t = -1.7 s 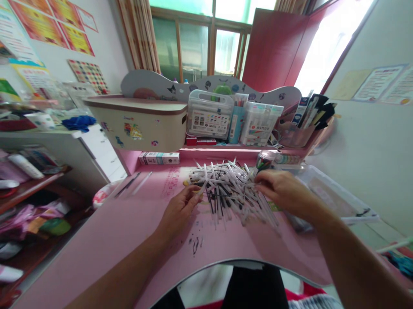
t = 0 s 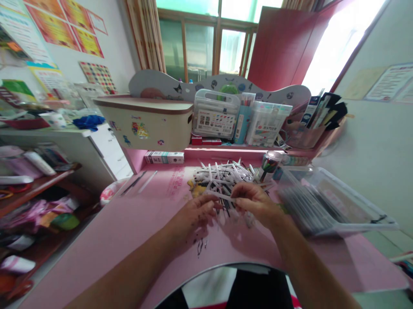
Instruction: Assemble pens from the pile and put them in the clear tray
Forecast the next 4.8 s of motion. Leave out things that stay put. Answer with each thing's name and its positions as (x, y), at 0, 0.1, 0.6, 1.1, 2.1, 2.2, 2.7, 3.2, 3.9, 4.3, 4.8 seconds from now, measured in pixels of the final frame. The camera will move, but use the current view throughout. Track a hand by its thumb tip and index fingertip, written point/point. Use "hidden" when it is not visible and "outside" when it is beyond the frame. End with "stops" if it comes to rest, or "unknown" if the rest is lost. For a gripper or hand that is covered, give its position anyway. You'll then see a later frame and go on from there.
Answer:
translucent white pen: (223, 197) (211, 194) (198, 195) (194, 191) (193, 191) (192, 190) (188, 189) (201, 198) (193, 191) (197, 193) (199, 194)
black ink refill: hidden hidden (199, 248) (199, 240) (208, 222) (211, 217) (212, 209) hidden hidden hidden hidden
black ink refill: hidden hidden hidden hidden (206, 228) (215, 227) stops
left hand: (214, 203)/(217, 201) (209, 196)/(212, 196) (199, 192)/(200, 192) (196, 189)/(197, 189) (193, 187)/(191, 187) (191, 186)/(189, 186) (189, 184)/(187, 187) (204, 194)/(203, 191) (192, 190)/(194, 189) (197, 192)/(198, 189) (202, 195)/(201, 188)
right hand: (235, 204)/(231, 200) (227, 213)/(222, 208) (213, 240)/(215, 234) (215, 247)/(217, 241) (222, 230)/(219, 230) (224, 225)/(221, 226) (224, 222)/(224, 222) (218, 212)/(221, 213) (223, 201)/(218, 199) (218, 199)/(216, 201) (217, 202)/(217, 200)

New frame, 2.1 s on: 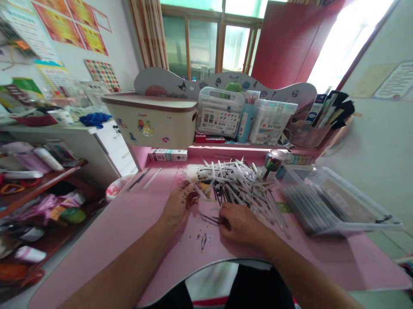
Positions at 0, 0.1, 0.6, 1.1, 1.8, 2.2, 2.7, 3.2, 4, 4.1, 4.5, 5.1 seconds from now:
translucent white pen: (197, 188) (196, 187) (192, 186) (205, 194) (197, 188) (200, 190) (202, 191) (199, 190) (203, 191) stops
black ink refill: (212, 218) (214, 214) (215, 205) hidden hidden hidden hidden hidden hidden hidden hidden hidden
black ink refill: (212, 222) (224, 225) stops
left hand: (197, 184)/(195, 184) (195, 183)/(193, 183) (193, 181)/(191, 184) (208, 191)/(207, 188) (195, 187)/(198, 186) (201, 189)/(202, 186) (206, 192)/(205, 185) (203, 191)/(203, 185) (206, 191)/(203, 185) stops
right hand: (225, 226)/(222, 226) (227, 222)/(224, 222) (227, 219)/(228, 219) (222, 209)/(224, 210) (226, 198)/(221, 196) (221, 197)/(219, 198) (220, 200)/(220, 197) (224, 197)/(222, 197) (221, 198)/(223, 196) (221, 198)/(222, 196) (224, 192)/(225, 205) (224, 195)/(221, 194)

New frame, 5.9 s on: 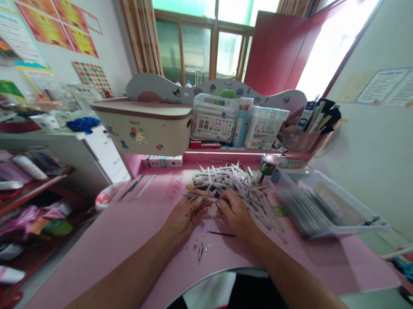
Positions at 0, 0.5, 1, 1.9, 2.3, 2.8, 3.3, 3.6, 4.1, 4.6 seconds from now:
translucent white pen: (200, 197) (199, 197) (207, 200) (223, 195) (231, 193) (200, 206) (206, 214) (208, 208) (209, 204) (210, 204)
clear pen cap: hidden hidden hidden hidden hidden hidden hidden (229, 181) (219, 191) (216, 196)
left hand: (204, 199)/(200, 193) (206, 198)/(200, 194) (213, 204)/(207, 199) (203, 199)/(200, 194) (213, 203)/(212, 197) (204, 195)/(206, 197) (212, 205)/(214, 203) (213, 205)/(216, 204) (212, 205)/(216, 207) (211, 206)/(219, 203)
right hand: (220, 201)/(221, 206) (220, 199)/(221, 207) (226, 209)/(219, 209) unknown

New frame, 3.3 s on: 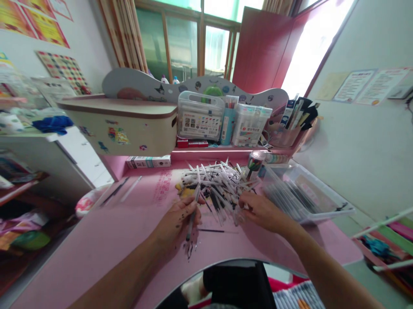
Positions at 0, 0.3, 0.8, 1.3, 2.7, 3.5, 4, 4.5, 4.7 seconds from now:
translucent white pen: (193, 213) (196, 207) (196, 203) (197, 203) (314, 156) hidden hidden hidden hidden
clear pen cap: hidden (215, 179) (205, 189) (203, 195) (334, 141) hidden hidden hidden hidden
left hand: (199, 203)/(202, 201) (200, 203)/(204, 203) (199, 203)/(204, 205) (198, 205)/(207, 201) (199, 209)/(201, 194) (206, 221)/(210, 215) (210, 226)/(213, 228) (201, 210)/(206, 209) (204, 212)/(207, 214)
right hand: (244, 210)/(241, 211) (219, 180)/(219, 183) (208, 183)/(208, 185) (202, 189)/(204, 192) (316, 148)/(317, 150) (287, 178)/(282, 173) (240, 207)/(238, 210) (226, 215)/(226, 216) (228, 214)/(229, 216)

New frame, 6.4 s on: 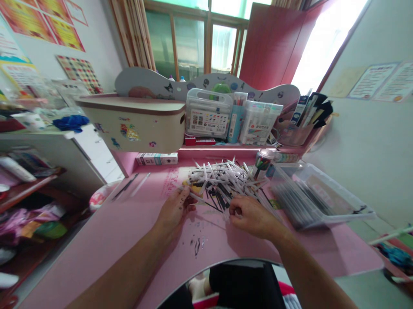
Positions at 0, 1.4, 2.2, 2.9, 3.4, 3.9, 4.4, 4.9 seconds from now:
translucent white pen: (190, 194) (197, 193) (196, 193) (197, 194) (197, 195) (196, 194) (193, 196) (192, 203)
left hand: (190, 189)/(193, 191) (195, 192)/(197, 189) (196, 192)/(198, 190) (199, 193)/(199, 191) (199, 193)/(200, 191) (200, 192)/(200, 190) (194, 190)/(196, 191) (195, 192)/(202, 195)
right hand: (234, 217)/(231, 219) (216, 199)/(219, 195) (215, 198)/(217, 196) (220, 193)/(218, 200) (219, 196)/(218, 200) (219, 196)/(220, 203) (242, 177)/(239, 180) (252, 206)/(246, 207)

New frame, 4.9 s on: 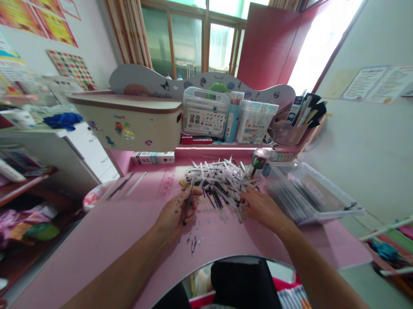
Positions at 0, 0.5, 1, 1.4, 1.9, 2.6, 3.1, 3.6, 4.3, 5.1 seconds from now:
translucent white pen: (188, 202) (191, 203) (191, 204) (197, 206) (202, 205) (204, 201) (216, 195) (311, 175) hidden hidden
clear pen cap: hidden hidden hidden (237, 195) (215, 188) (212, 194) (227, 182) hidden hidden hidden
left hand: (192, 190)/(198, 193) (196, 194)/(201, 196) (198, 196)/(201, 197) (206, 200)/(207, 200) (210, 204)/(212, 203) (207, 204)/(215, 202) (210, 209)/(202, 184) (207, 207)/(198, 182) (200, 200)/(199, 188) (206, 200)/(205, 196)
right hand: (248, 204)/(242, 205) (244, 202)/(239, 205) (245, 210)/(239, 211) (236, 195)/(237, 197) (216, 182)/(220, 183) (211, 189)/(211, 193) (222, 186)/(221, 187) (306, 168)/(300, 158) (255, 188)/(252, 193) (229, 202)/(232, 208)

